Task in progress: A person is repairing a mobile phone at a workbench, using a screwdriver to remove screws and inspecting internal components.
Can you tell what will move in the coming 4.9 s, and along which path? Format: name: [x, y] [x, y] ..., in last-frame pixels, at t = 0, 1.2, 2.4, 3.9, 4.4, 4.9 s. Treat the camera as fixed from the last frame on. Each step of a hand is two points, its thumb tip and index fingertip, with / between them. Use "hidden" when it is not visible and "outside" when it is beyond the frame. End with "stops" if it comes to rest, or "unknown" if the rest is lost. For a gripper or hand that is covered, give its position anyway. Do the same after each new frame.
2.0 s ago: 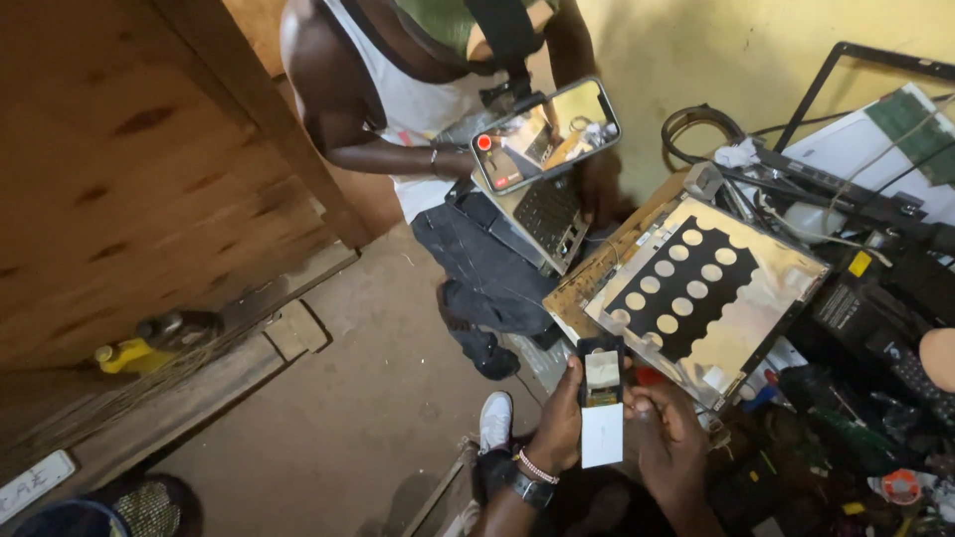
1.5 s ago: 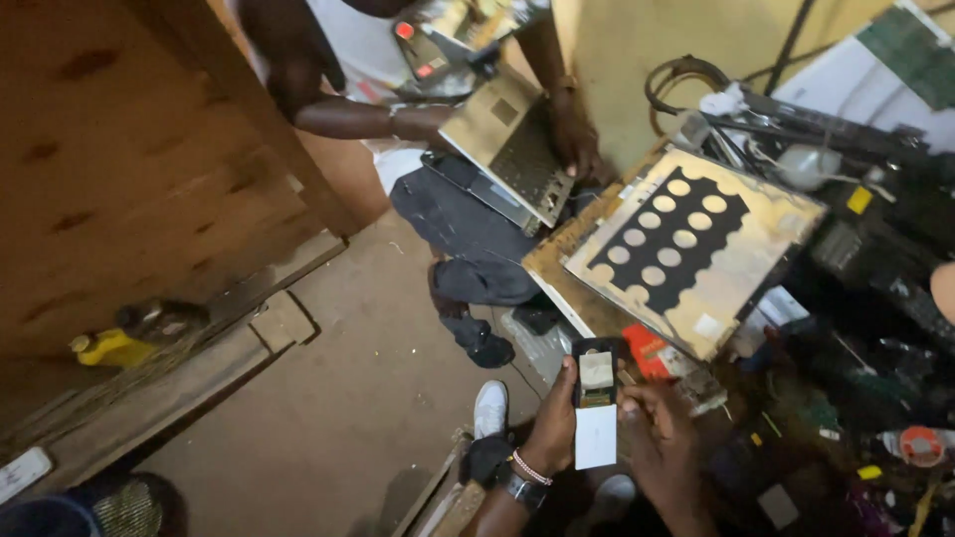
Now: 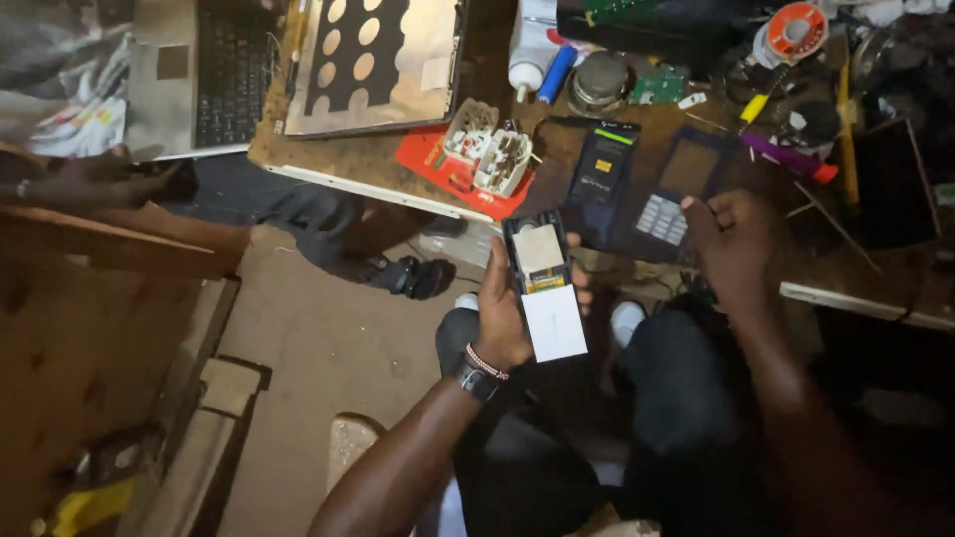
opened black phone with white screen flap: [545, 283] [545, 279] [541, 272] [554, 277] [562, 286] [566, 286]
blue phone front cover with keypad: [677, 189] [642, 187] [647, 181] stops
left hand: [493, 241]/[576, 239] [501, 239]/[546, 239] [484, 237]/[549, 228] [502, 241]/[580, 228] [513, 248]/[574, 230] [523, 251]/[555, 231]
right hand: [688, 199]/[702, 223] [669, 196]/[679, 179] [666, 189]/[688, 170] [694, 178]/[694, 188] [532, 312]/[581, 249] [553, 296]/[613, 237]

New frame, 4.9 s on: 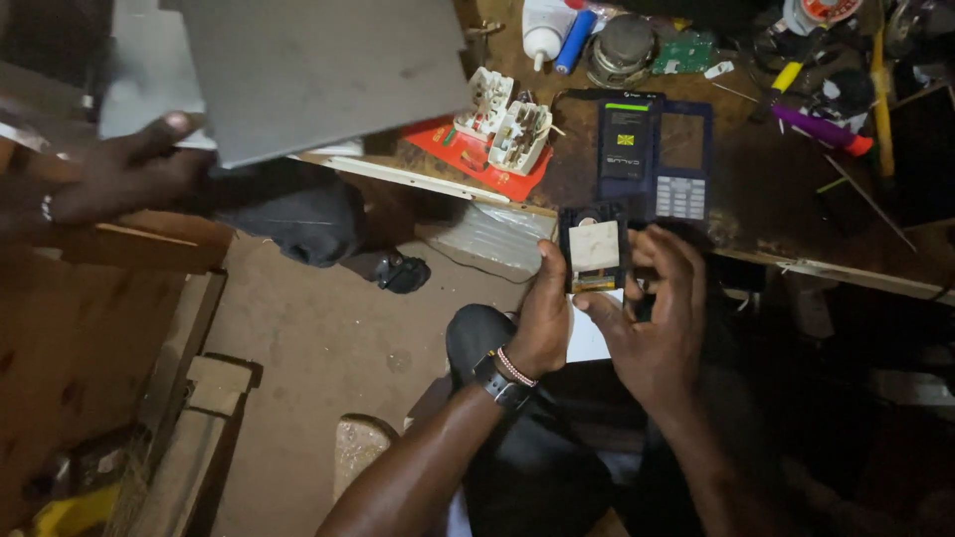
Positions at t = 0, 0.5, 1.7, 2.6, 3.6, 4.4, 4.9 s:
opened black phone with white screen flap: [594, 280] [593, 283] [603, 290] [612, 295] stops
left hand: [550, 241]/[580, 221] [534, 239]/[636, 242] [534, 244]/[642, 268] [572, 266]/[611, 267] [577, 275]/[607, 279] [574, 259]/[649, 289] [576, 262]/[646, 274]
right hand: [581, 290]/[652, 231] [639, 301]/[673, 260] [689, 273]/[685, 257] [643, 286]/[655, 257] [628, 286]/[647, 256] [778, 248]/[742, 263] [764, 180]/[762, 172]

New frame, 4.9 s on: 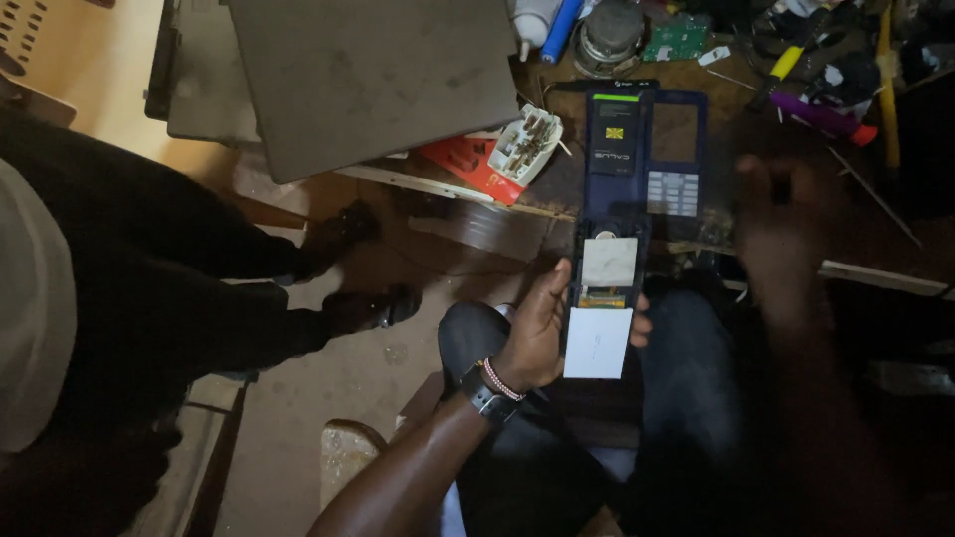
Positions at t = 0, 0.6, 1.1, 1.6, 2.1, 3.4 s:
opened black phone with white screen flap: [603, 298] [606, 293] [589, 289] stops
left hand: [563, 263]/[635, 275] [562, 262]/[633, 268] [550, 254]/[614, 258] [552, 252]/[618, 277] [548, 249]/[616, 274] [544, 250]/[615, 264]
right hand: [760, 172]/[759, 164] [755, 166]/[750, 163] [763, 191]/[789, 145] [750, 165]/[748, 164] [746, 161]/[741, 175] [753, 169]/[744, 178]

